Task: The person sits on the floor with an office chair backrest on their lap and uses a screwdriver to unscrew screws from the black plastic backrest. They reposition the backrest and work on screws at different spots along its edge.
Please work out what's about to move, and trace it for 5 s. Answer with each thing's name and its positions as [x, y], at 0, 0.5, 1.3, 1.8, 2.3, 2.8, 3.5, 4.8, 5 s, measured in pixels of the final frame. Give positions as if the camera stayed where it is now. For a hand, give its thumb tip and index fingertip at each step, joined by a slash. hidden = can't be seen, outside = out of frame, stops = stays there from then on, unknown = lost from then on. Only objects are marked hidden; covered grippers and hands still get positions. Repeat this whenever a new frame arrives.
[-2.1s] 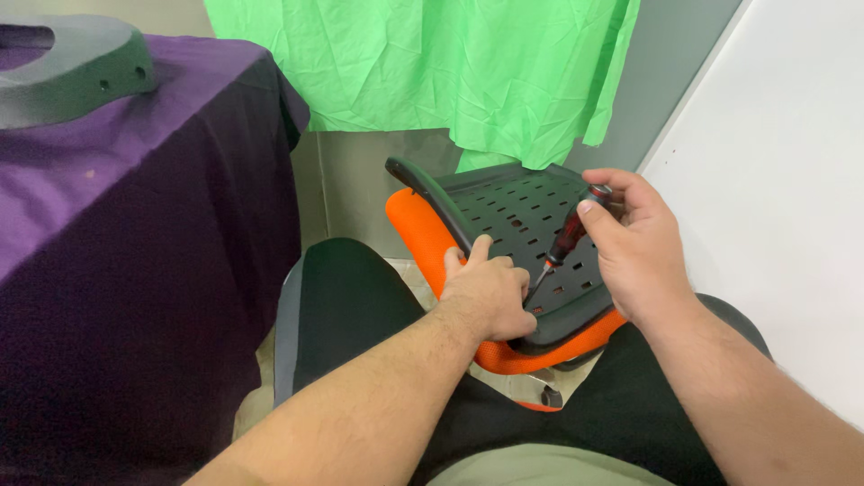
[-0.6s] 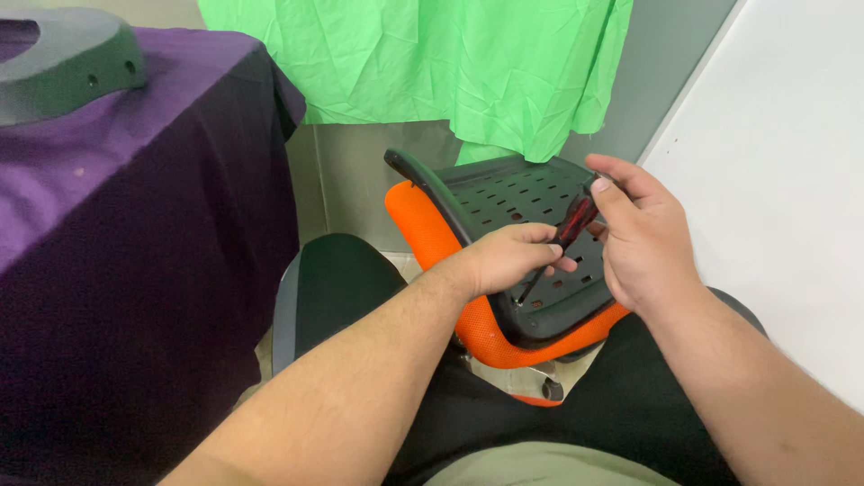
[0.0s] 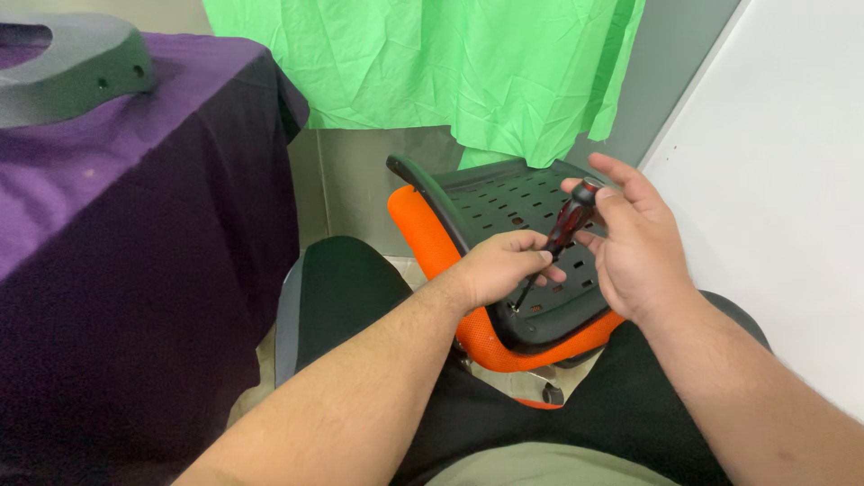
left hand: [555, 255]/[565, 256] [550, 283]/[543, 255] [508, 316]/[506, 303] [508, 314]/[508, 303] [528, 316]/[513, 299] [566, 240]/[577, 242] [558, 269]/[549, 254] [561, 261]/[560, 253] [560, 253]/[566, 254]
right hand: [608, 191]/[592, 166] [599, 188]/[586, 168] [578, 191]/[572, 165] [592, 198]/[578, 167] [579, 193]/[574, 167] [614, 189]/[598, 159] [594, 185]/[584, 166] [603, 187]/[590, 167] [612, 188]/[593, 168]

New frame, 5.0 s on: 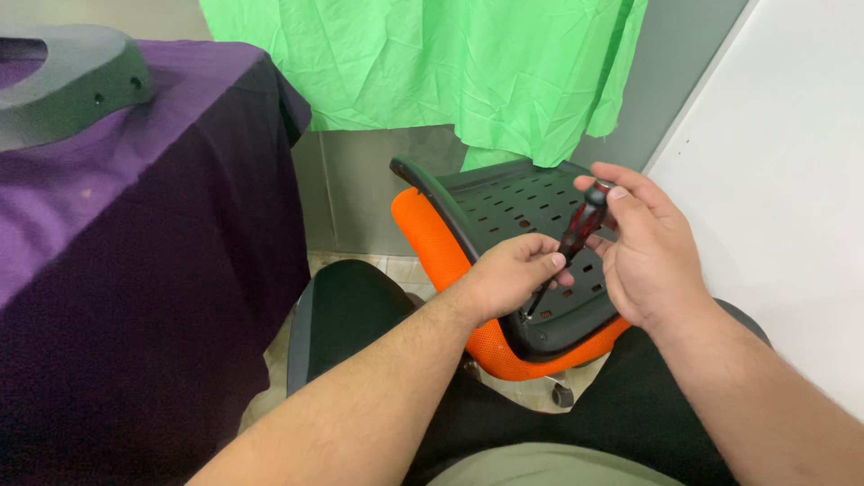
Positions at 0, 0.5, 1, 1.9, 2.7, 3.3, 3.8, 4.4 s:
left hand: [565, 258]/[572, 259] [561, 254]/[572, 256] [558, 257]/[566, 261] [563, 264]/[562, 259] [565, 265]/[562, 258] [552, 301]/[544, 281] [518, 317]/[508, 310] [509, 319]/[509, 316]
right hand: [618, 193]/[598, 173] [624, 188]/[600, 173] [628, 191]/[605, 180] [623, 189]/[594, 190] [619, 192]/[593, 191] [609, 189]/[590, 180] [608, 197]/[597, 164] [588, 200]/[582, 173]

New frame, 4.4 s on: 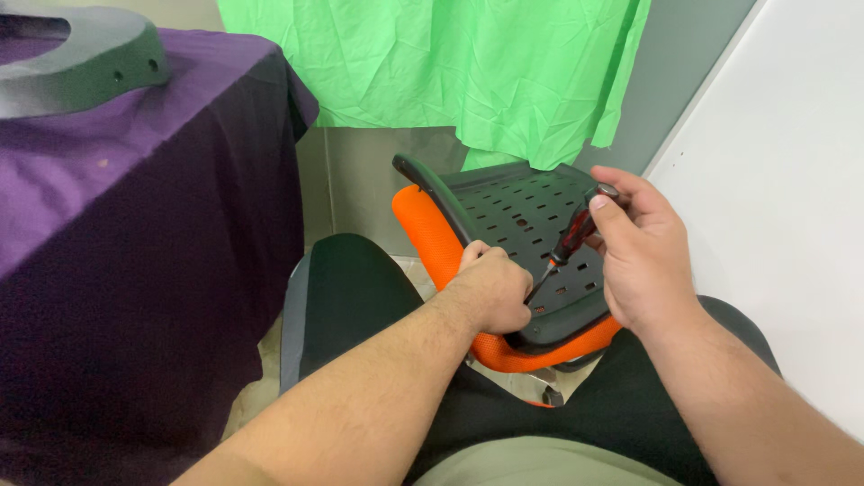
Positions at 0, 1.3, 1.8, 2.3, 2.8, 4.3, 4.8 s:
left hand: [512, 313]/[511, 310] [533, 316]/[510, 307] [519, 314]/[517, 311] [528, 317]/[516, 310] [531, 319]/[510, 309] [536, 318]/[514, 309] [538, 317]/[518, 307]
right hand: [596, 196]/[591, 170] [595, 204]/[598, 167] [603, 197]/[603, 164] [625, 200]/[619, 168] [600, 199]/[602, 167] [615, 203]/[616, 168] [604, 211]/[614, 165]

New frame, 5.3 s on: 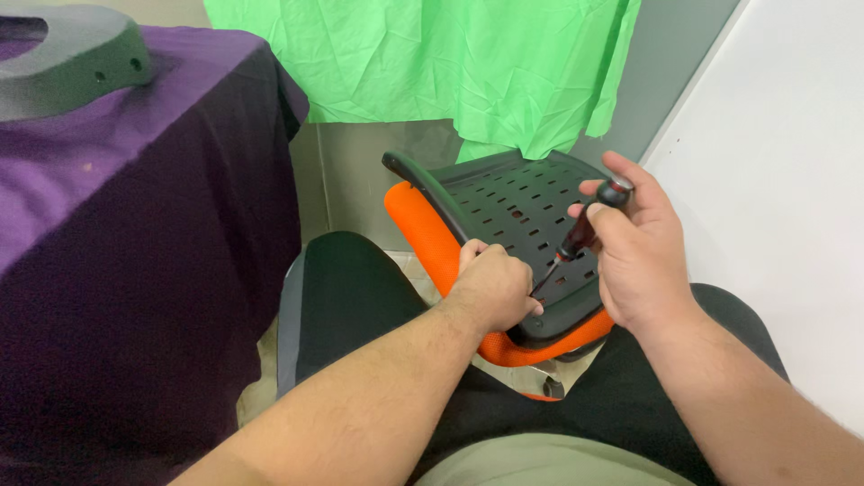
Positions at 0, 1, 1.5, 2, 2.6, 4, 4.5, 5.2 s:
red and black screwdriver: [579, 235] [612, 216] [562, 220] [527, 225] [509, 233] [482, 226] [514, 234] [478, 241]
black perforated chair backrest: [521, 220] [531, 229] [531, 229] [538, 231] [543, 223] [523, 219] [524, 219] [511, 220]
orange office chair seat: [436, 251] [436, 251] [436, 251] [436, 251] [484, 304] [477, 289] [494, 296] [467, 299]
left hand: [537, 315]/[512, 307] [534, 288]/[524, 285] [496, 208]/[493, 204] [464, 204]/[462, 208] [481, 212]/[476, 212] [442, 218]/[441, 220] [459, 217]/[453, 220] [421, 221]/[417, 226]
right hand: [594, 212]/[604, 161] [637, 189]/[655, 154] [576, 220]/[599, 211] [552, 226]/[567, 223] [526, 240]/[524, 232] [505, 243]/[492, 220] [538, 242]/[524, 234] [502, 248]/[487, 233]

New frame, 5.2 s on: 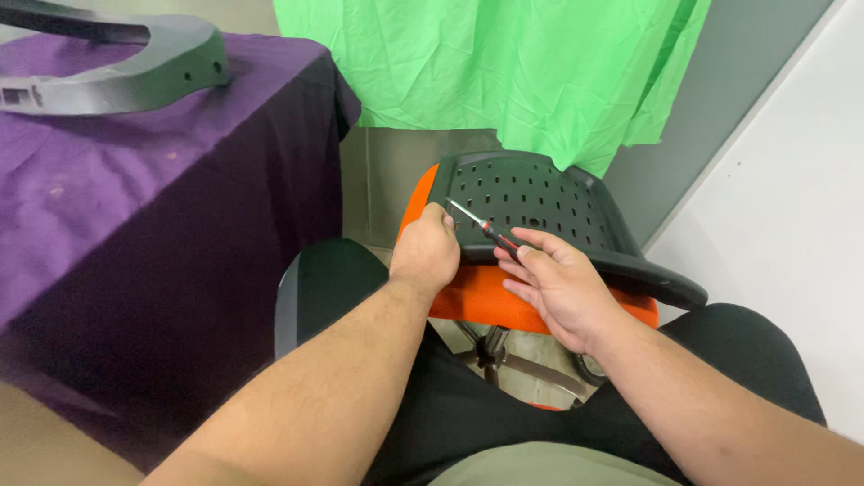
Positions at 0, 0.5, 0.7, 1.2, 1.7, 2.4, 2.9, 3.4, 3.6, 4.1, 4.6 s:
red and black screwdriver: [501, 242] [515, 245] [531, 250] [567, 262] [607, 256] [589, 256] [563, 267] [554, 265] [554, 265] [544, 265] [542, 262]
black perforated chair backrest: [535, 221] [521, 219] [516, 219] [513, 232] [507, 243] [506, 243] [501, 239] stops
orange office chair seat: [486, 297] [490, 303] [499, 311] [524, 337] [512, 372] stops
left hand: [448, 218]/[444, 224] [455, 231]/[447, 236] [461, 234]/[454, 239] [484, 280]/[473, 281] [511, 298]/[502, 303] [498, 315]/[512, 310] [500, 338]/[505, 318] [505, 331]/[510, 318] [497, 322]/[511, 319] [487, 327]/[512, 323] [493, 323]/[503, 322]
right hand: [524, 249]/[511, 235] [537, 246]/[523, 239] [554, 249]/[542, 244] [583, 262]/[572, 264] [621, 259]/[614, 253] [594, 266]/[602, 251] [566, 244]/[563, 252] [556, 237]/[556, 244] [556, 239]/[555, 244] [539, 247]/[539, 245] [538, 255]/[533, 221]

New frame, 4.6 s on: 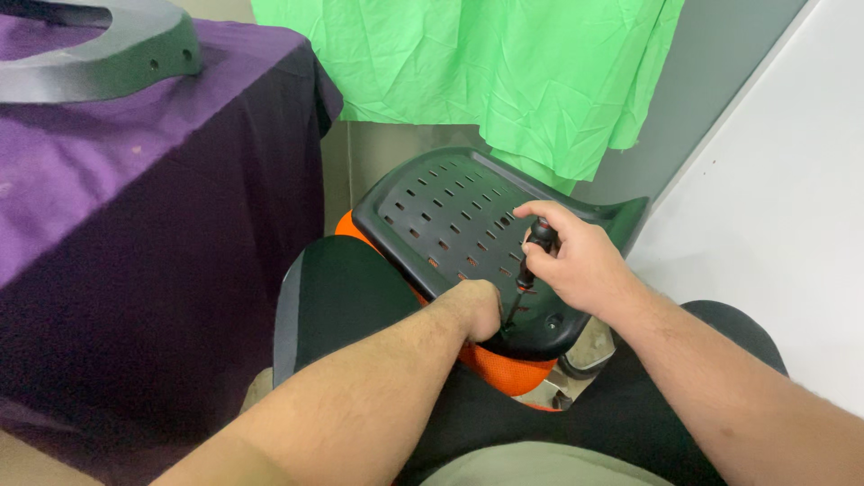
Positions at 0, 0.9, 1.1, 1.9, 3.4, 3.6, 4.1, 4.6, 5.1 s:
red and black screwdriver: [531, 261] [536, 248] stops
left hand: [482, 321]/[491, 320] [532, 264]/[538, 264] [536, 272]/[533, 264] [532, 281]/[533, 276] [533, 260]/[536, 260] stops
right hand: [527, 253]/[521, 219] [560, 216]/[540, 201] [562, 217]/[546, 208] [566, 219]/[547, 219] stops

